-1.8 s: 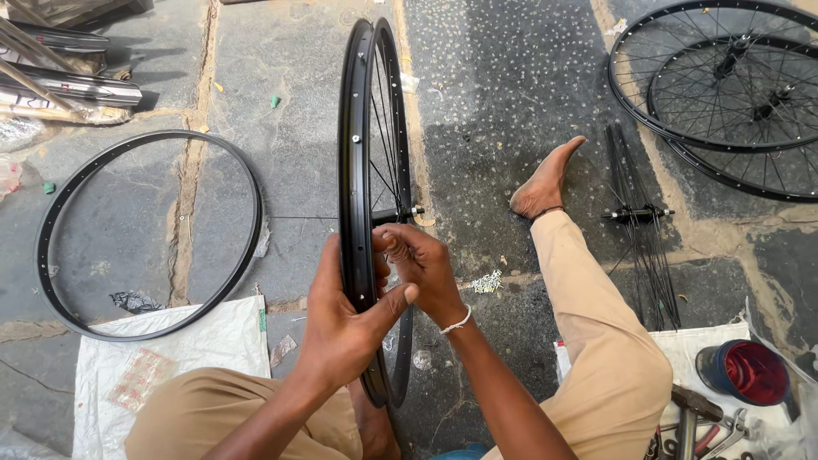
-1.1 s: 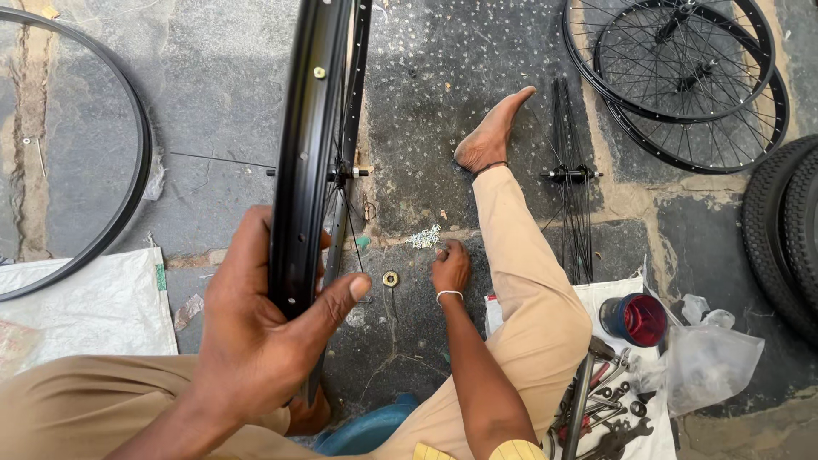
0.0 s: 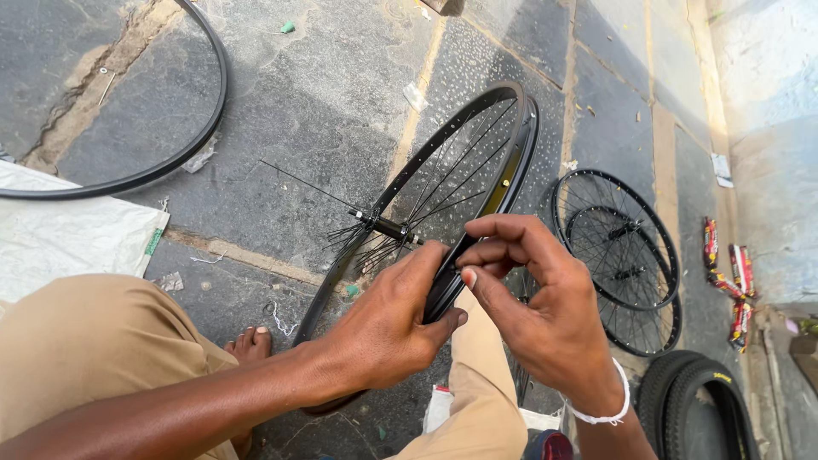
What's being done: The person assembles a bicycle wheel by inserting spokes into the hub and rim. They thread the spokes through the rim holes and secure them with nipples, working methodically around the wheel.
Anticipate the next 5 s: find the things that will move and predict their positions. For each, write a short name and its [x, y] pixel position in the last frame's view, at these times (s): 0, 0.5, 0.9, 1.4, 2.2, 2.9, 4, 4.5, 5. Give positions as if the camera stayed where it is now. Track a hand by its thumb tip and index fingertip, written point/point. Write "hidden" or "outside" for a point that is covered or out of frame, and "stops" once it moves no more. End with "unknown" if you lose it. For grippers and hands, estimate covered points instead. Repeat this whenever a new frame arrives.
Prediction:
partly laced black bicycle wheel: [403, 236] [385, 240] [388, 238] [389, 235] [486, 241] [487, 240] [421, 213] [430, 206] [422, 206]
small silver spoke nipple: [458, 270] [449, 269] hidden hidden hidden hidden [435, 155] [458, 165] [452, 166]
left hand: [465, 320]/[444, 280] [461, 317]/[445, 280] [458, 316]/[445, 278] [452, 264]/[423, 266] [446, 231]/[450, 201] [454, 238]/[451, 193] [416, 296]/[399, 260] [432, 301]/[423, 252] [430, 298]/[418, 258]
right hand: [467, 275]/[472, 229] [456, 280]/[463, 249] [451, 279]/[461, 271] [462, 238]/[448, 238] [427, 268]/[423, 224] [453, 235]/[408, 229] [405, 322]/[413, 320] [411, 313]/[414, 313] [414, 309]/[415, 303]

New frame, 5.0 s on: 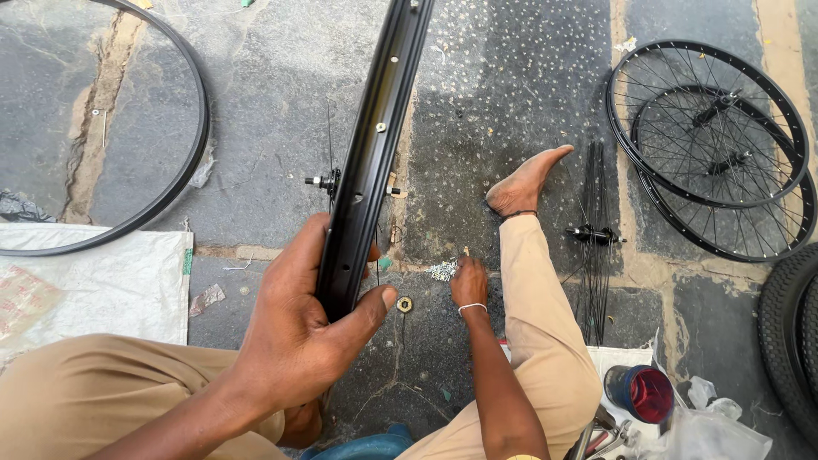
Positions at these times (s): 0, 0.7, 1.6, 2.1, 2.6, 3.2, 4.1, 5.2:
partly laced black bicycle wheel: [358, 187] [342, 217] [352, 227] [398, 227] [404, 220] [403, 223] [421, 205] [423, 209]
small silver spoke nipple: [381, 126] [406, 142] [415, 151] [381, 188] [385, 186] [388, 184] [349, 179] [349, 188]
small silver spoke nipple: hidden [400, 269] hidden hidden hidden hidden [292, 297] [299, 307]
left hand: [390, 292]/[369, 248] [411, 295]/[387, 270] [381, 248]/[385, 274] [317, 321]/[331, 273] [318, 342]/[315, 297] [307, 329]/[314, 282] [310, 264]/[333, 190] [312, 296]/[339, 226]
right hand: [461, 268]/[461, 262] [417, 275]/[414, 241] [426, 230]/[413, 226] [353, 260]/[343, 272] [359, 257]/[349, 269] [356, 255]/[346, 268] [355, 256]/[351, 269] [354, 264]/[352, 280]

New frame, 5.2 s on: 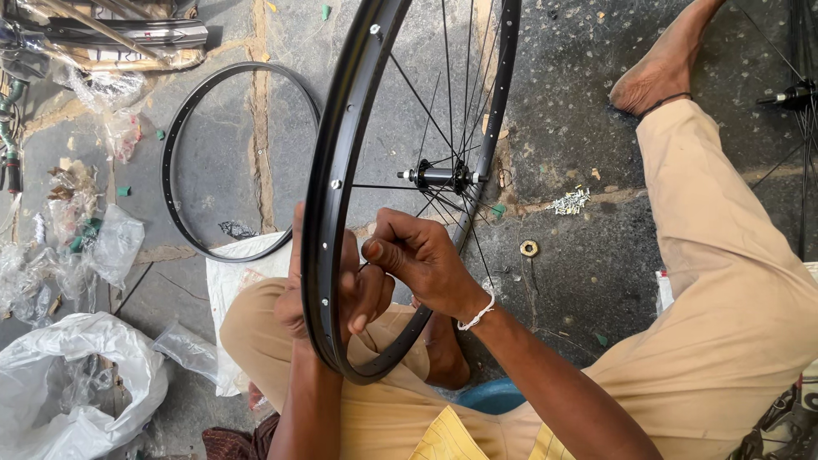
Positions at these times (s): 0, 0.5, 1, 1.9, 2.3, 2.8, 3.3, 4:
partly laced black bicycle wheel: [419, 176] [402, 163] [384, 144] [379, 154] [358, 164] [344, 166] [321, 169] [281, 232]
small silver spoke nipple: [336, 184] [328, 133] [326, 82] hidden hidden hidden hidden hidden
small silver spoke nipple: [325, 303] [322, 260] [316, 210] [302, 95] [300, 129] [294, 147] [321, 125] [318, 157]
left hand: [322, 292]/[326, 223] [387, 338]/[359, 317] [403, 269]/[365, 234] [390, 279]/[360, 224] [374, 274]/[335, 250] [373, 285]/[342, 285] [383, 272]/[359, 264] [378, 299]/[356, 288]
right hand: [373, 251]/[387, 265] [382, 213]/[385, 210] [410, 243]/[396, 233] [430, 198]/[430, 191] [454, 196]/[455, 180] [558, 212]/[562, 201] [548, 189]/[549, 186] [345, 288]/[309, 240]

